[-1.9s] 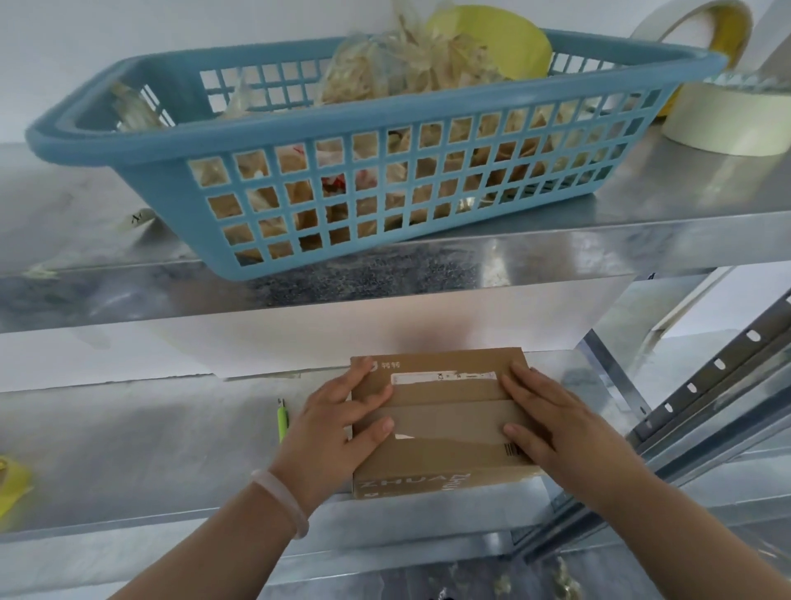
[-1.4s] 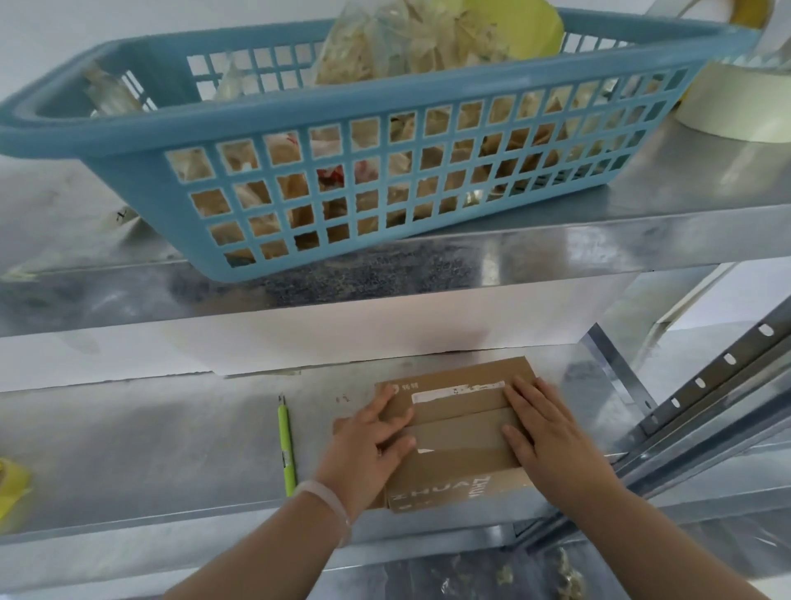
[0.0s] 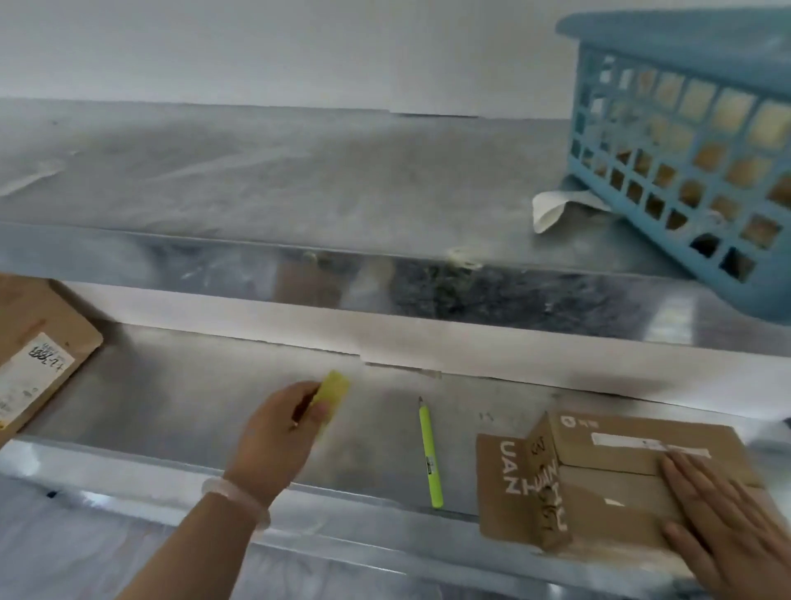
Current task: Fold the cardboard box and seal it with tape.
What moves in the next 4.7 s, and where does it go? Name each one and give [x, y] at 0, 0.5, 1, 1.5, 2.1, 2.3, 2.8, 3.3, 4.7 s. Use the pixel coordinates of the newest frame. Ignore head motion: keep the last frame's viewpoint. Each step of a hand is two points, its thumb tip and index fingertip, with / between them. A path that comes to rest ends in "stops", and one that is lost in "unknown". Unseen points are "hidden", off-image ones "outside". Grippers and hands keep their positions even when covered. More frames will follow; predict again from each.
brown cardboard box: hidden [663, 519] [697, 528] [697, 528] [697, 528] [697, 528] [697, 528] [697, 528] [657, 516]
yellow roll of clear tape: hidden [703, 479] [705, 481] [722, 481] [729, 475] [708, 474] [695, 464] [664, 454] [675, 455]

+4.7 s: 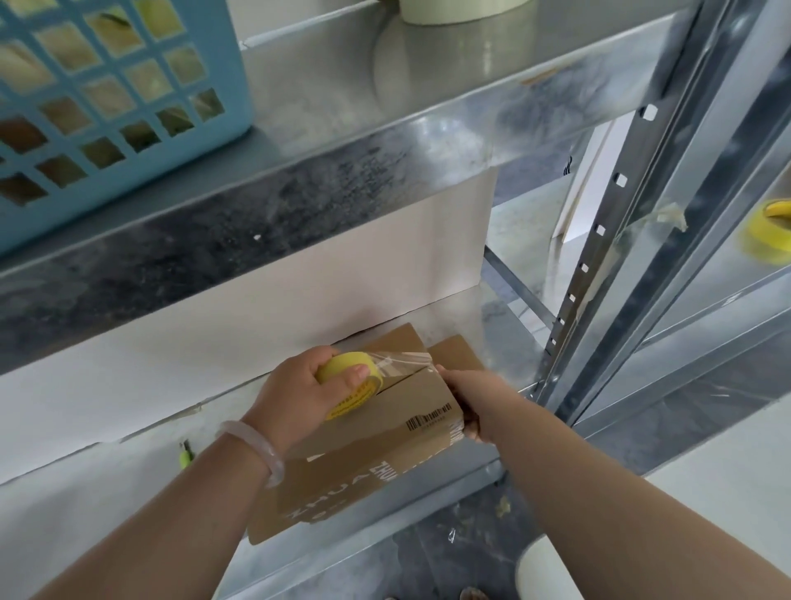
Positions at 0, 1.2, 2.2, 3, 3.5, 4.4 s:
brown cardboard box: [368, 435] [351, 434] [329, 435] [326, 434] [321, 428] [292, 438]
yellow roll of clear tape: [349, 382] [305, 411] [232, 460] [243, 472] [245, 469] [234, 472]
left hand: [363, 366]/[349, 370] [319, 403]/[300, 404] [248, 434]/[219, 463] [258, 445]/[231, 469] [260, 444]/[239, 465] [246, 476]/[248, 440]
right hand: [432, 370]/[441, 396] [385, 411]/[384, 344] [382, 404]/[349, 356] [341, 421]/[346, 356] [263, 498]/[277, 414] [223, 531]/[225, 446]

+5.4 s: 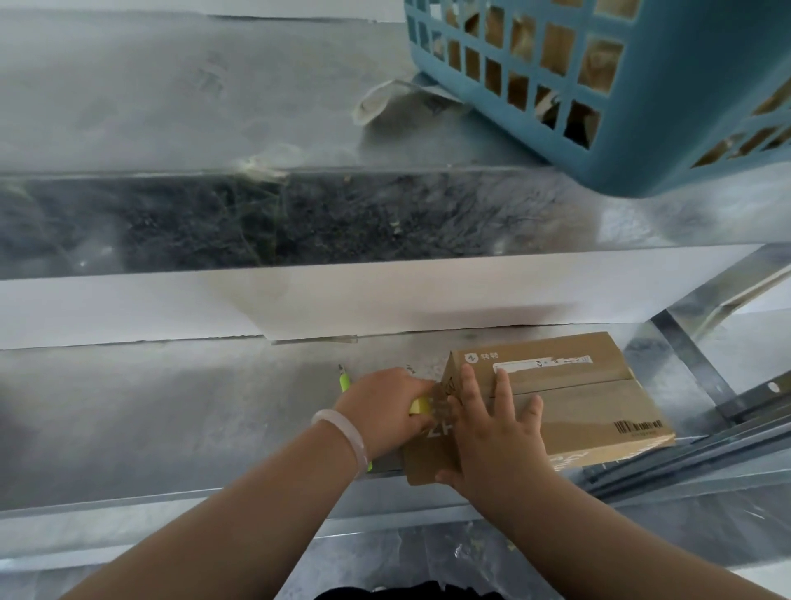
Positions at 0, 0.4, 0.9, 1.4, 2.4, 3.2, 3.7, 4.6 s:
brown cardboard box: [550, 402] [551, 401] [554, 396] [573, 399] stops
yellow roll of clear tape: [420, 408] [407, 415] [401, 414] [410, 407] [427, 394] [391, 429] [379, 419] hidden
green utility knife: [345, 382] [345, 382] [355, 398] [471, 401] [484, 422] hidden hidden [446, 413]
left hand: [436, 411]/[438, 384] [415, 405]/[416, 371] [360, 411]/[341, 415] [467, 415]/[457, 399] [451, 399]/[441, 396] [433, 409]/[408, 390] [421, 419]/[404, 387] [427, 400]/[423, 406]
right hand: [432, 466]/[445, 387] [435, 455]/[449, 382] [449, 457]/[453, 393] [460, 377]/[446, 395] [482, 434]/[469, 383] [480, 450]/[451, 383] [480, 447]/[453, 380] [473, 467]/[446, 392]

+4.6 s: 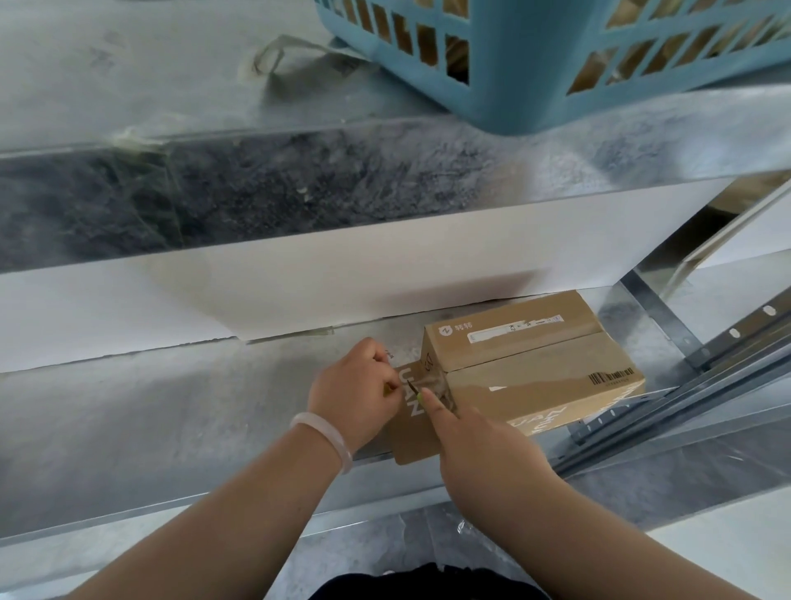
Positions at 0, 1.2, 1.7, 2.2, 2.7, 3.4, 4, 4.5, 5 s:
yellow roll of clear tape: hidden [369, 426] [326, 396] [338, 365] [308, 387] stops
green utility knife: [415, 390] hidden [427, 415] [473, 352] [634, 309] [594, 345] [629, 347] [667, 349] [667, 349]
left hand: [405, 382]/[401, 388] [402, 380]/[397, 391] [353, 353]/[354, 361] [355, 375]/[354, 376] [392, 368]/[387, 336] [444, 380]/[403, 332] [437, 378]/[394, 339] [431, 374]/[391, 344] [440, 350]/[431, 360]
right hand: [454, 442]/[421, 372] [450, 429]/[418, 358] [448, 446]/[418, 397] [481, 379]/[468, 326] [617, 325]/[616, 326] [592, 379]/[582, 343] [606, 328]/[569, 358] [571, 320]/[561, 326] [566, 338]/[548, 346]

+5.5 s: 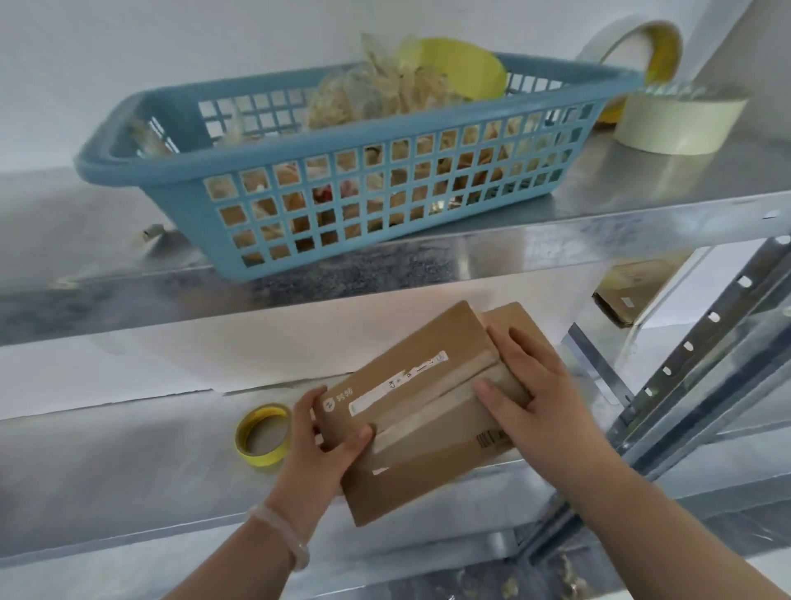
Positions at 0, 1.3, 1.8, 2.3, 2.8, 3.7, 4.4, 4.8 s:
brown cardboard box: [423, 408] [392, 411] [389, 401] [364, 401] [403, 403] stops
yellow roll of clear tape: [266, 434] [266, 434] [268, 434] [288, 403] [296, 391] [291, 415] [285, 414] [302, 414]
left hand: [367, 426]/[330, 385] [381, 446]/[320, 363] [297, 441]/[287, 410] [279, 415]/[282, 409] [297, 419]/[300, 386] [272, 428]/[245, 446] [307, 419]/[250, 435] [326, 412]/[278, 428]
right hand: [476, 381]/[486, 319] [420, 427]/[427, 370] [421, 451]/[417, 390] [376, 403]/[379, 369] [310, 397]/[306, 400] [451, 359]/[445, 370] [518, 394]/[520, 404] [501, 404]/[504, 420]

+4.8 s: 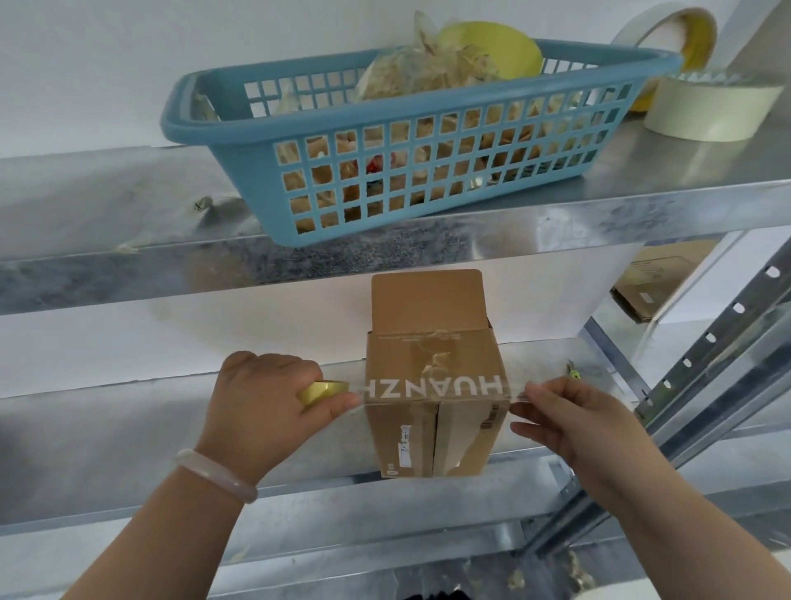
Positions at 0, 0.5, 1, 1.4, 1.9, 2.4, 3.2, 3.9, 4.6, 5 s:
brown cardboard box: [435, 381] [435, 381] [428, 372] [421, 369] [419, 365] [423, 365] [432, 379] stops
yellow roll of clear tape: [324, 393] [336, 394] [340, 397] [339, 399] [332, 401] [323, 403] [338, 415] [322, 425] stops
green utility knife: [573, 372] [573, 372] [573, 372] [573, 372] [573, 372] [573, 372] [573, 372] [572, 393] [397, 468] [325, 409]
left hand: [354, 385]/[305, 402] [357, 383]/[321, 407] [360, 387]/[331, 404] [361, 390]/[331, 406] [347, 390]/[352, 389] [350, 430]/[358, 382] [345, 402]/[355, 407] [334, 416]/[343, 395] [337, 416]/[337, 414] [342, 414]/[338, 411]
right hand: [522, 386]/[524, 402] [495, 413]/[489, 405] [447, 397]/[441, 386] [413, 392]/[416, 385] [382, 394]/[379, 370] [380, 391]/[380, 371] [559, 376]/[555, 338] [594, 427]/[575, 418] [409, 487]/[380, 454] [351, 474]/[314, 412]

